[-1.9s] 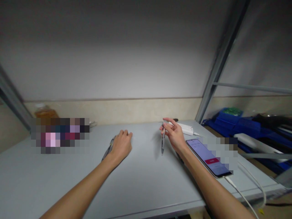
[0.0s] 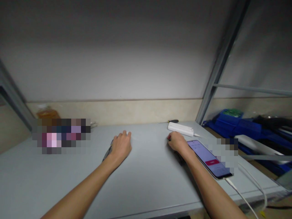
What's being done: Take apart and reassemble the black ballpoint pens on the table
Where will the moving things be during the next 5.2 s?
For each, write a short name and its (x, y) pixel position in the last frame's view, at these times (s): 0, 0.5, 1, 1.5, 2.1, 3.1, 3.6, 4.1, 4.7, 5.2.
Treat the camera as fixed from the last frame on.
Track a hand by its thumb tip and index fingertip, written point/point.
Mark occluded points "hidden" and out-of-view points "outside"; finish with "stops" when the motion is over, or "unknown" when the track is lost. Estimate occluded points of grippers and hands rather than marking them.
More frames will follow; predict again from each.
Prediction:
black ballpoint pen: hidden hidden (144, 141) (145, 133) (146, 136) (146, 135) (147, 135) (147, 136) (148, 135) (149, 133)
left hand: (126, 140)/(129, 137) (135, 138)/(139, 134) (146, 143)/(147, 141) (140, 137)/(140, 135) (137, 137)/(139, 137) (138, 136)/(140, 138) (137, 135)/(137, 141) (138, 135)/(137, 142) (138, 135)/(140, 136) (137, 134)/(138, 138)
right hand: (172, 142)/(168, 139) (164, 138)/(163, 132) (148, 142)/(147, 143) (157, 129)/(158, 135) (153, 136)/(153, 142) (153, 135)/(154, 140) (153, 134)/(152, 137) (154, 133)/(154, 139) (155, 134)/(154, 133) (158, 132)/(158, 128)

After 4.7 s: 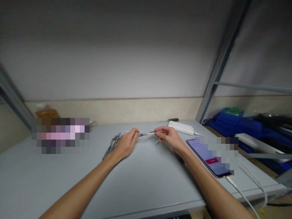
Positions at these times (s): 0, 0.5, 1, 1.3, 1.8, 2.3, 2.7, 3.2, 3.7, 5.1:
black ballpoint pen: (148, 134) (149, 132) (148, 130) (148, 129) (148, 127) (148, 128) (148, 127) (148, 131) stops
left hand: (138, 134)/(140, 135) (137, 133)/(138, 137) (136, 132)/(137, 133) (133, 130)/(134, 137) (130, 128)/(132, 134) (130, 128)/(131, 134) (130, 128)/(132, 134) (135, 132)/(134, 137) (136, 134)/(137, 133) (137, 132)/(136, 132)
right hand: (155, 133)/(154, 132) (158, 131)/(158, 127) (159, 130)/(159, 126) (159, 129)/(159, 126) (166, 125)/(165, 122) (165, 126)/(165, 123) (164, 126)/(164, 124) (157, 133)/(157, 130) (157, 128)/(159, 139) (156, 130)/(156, 135)

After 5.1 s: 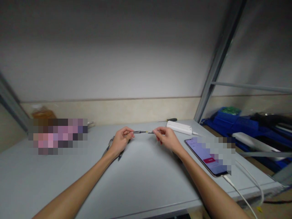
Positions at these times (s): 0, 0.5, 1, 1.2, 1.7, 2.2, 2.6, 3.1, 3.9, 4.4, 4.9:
black ballpoint pen: (146, 132) (146, 133) (148, 134) (149, 134) (147, 132) (149, 131) (169, 136) (170, 138) (170, 138) (170, 138) (165, 141)
left hand: (134, 133)/(133, 133) (135, 132)/(134, 134) (134, 134)/(135, 135) (135, 135)/(136, 136) (134, 133)/(133, 134) (138, 136)/(137, 137) (140, 139)/(140, 141) (135, 139)/(136, 141) (130, 140)/(130, 139) stops
right hand: (153, 130)/(154, 135) (154, 131)/(154, 135) (155, 133)/(160, 136) (156, 130)/(161, 135) (152, 131)/(154, 135) (156, 127)/(157, 131) (167, 119)/(166, 117) (169, 117)/(169, 119) (168, 118)/(169, 119) (168, 119)/(168, 119) (160, 123)/(158, 124)

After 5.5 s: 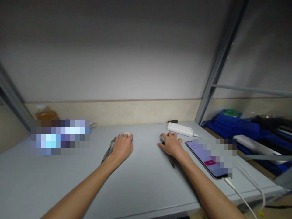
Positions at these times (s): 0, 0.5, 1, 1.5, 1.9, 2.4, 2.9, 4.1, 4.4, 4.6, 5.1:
black ballpoint pen: hidden hidden (133, 142) (142, 138) (145, 137) (145, 138) (148, 136) (149, 134) (149, 133) (148, 133) (147, 131)
left hand: (130, 142)/(131, 140) (130, 142)/(131, 140) (134, 142)/(135, 142) (142, 141)/(144, 139) (138, 137)/(140, 137) (134, 137)/(136, 143) (136, 136)/(138, 138) (137, 134)/(137, 134) (136, 134)/(136, 138) (135, 132)/(134, 142) (132, 128)/(128, 139)
right hand: (159, 143)/(162, 137) (164, 143)/(163, 140) (161, 142)/(161, 136) (151, 137)/(150, 140) (152, 136)/(152, 144) (151, 138)/(150, 143) (154, 137)/(152, 135) (156, 134)/(156, 132) (158, 133)/(158, 130) (157, 134)/(157, 129) (160, 130)/(160, 126)

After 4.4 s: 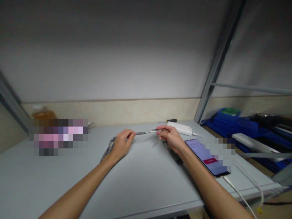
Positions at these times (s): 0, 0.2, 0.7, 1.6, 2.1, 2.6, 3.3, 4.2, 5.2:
left hand: (135, 133)/(135, 137) (134, 132)/(132, 141) (130, 128)/(127, 138) (128, 127)/(125, 137) (132, 130)/(128, 139) (135, 134)/(135, 137) stops
right hand: (157, 133)/(157, 129) (156, 133)/(156, 128) (159, 129)/(159, 125) (161, 128)/(161, 124) (156, 132)/(156, 128) (155, 128)/(157, 139) (155, 129)/(154, 130) (155, 129)/(154, 135) (153, 133)/(154, 137)

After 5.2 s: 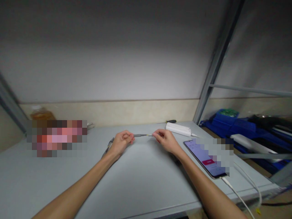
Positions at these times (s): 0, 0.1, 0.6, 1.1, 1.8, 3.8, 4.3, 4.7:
black ballpoint pen: (146, 135) (146, 135) (151, 135) (170, 140) (171, 140) hidden hidden (160, 151)
left hand: (136, 136)/(133, 137) (136, 136)/(133, 137) (141, 140)/(140, 141) (141, 144)/(141, 147) (141, 147)/(141, 150) unknown
right hand: (153, 134)/(153, 139) (153, 133)/(155, 139) (160, 124)/(159, 128) (170, 120)/(171, 122) (169, 120)/(169, 121) (153, 143)/(151, 140) (154, 141)/(153, 139) (155, 140)/(155, 137)

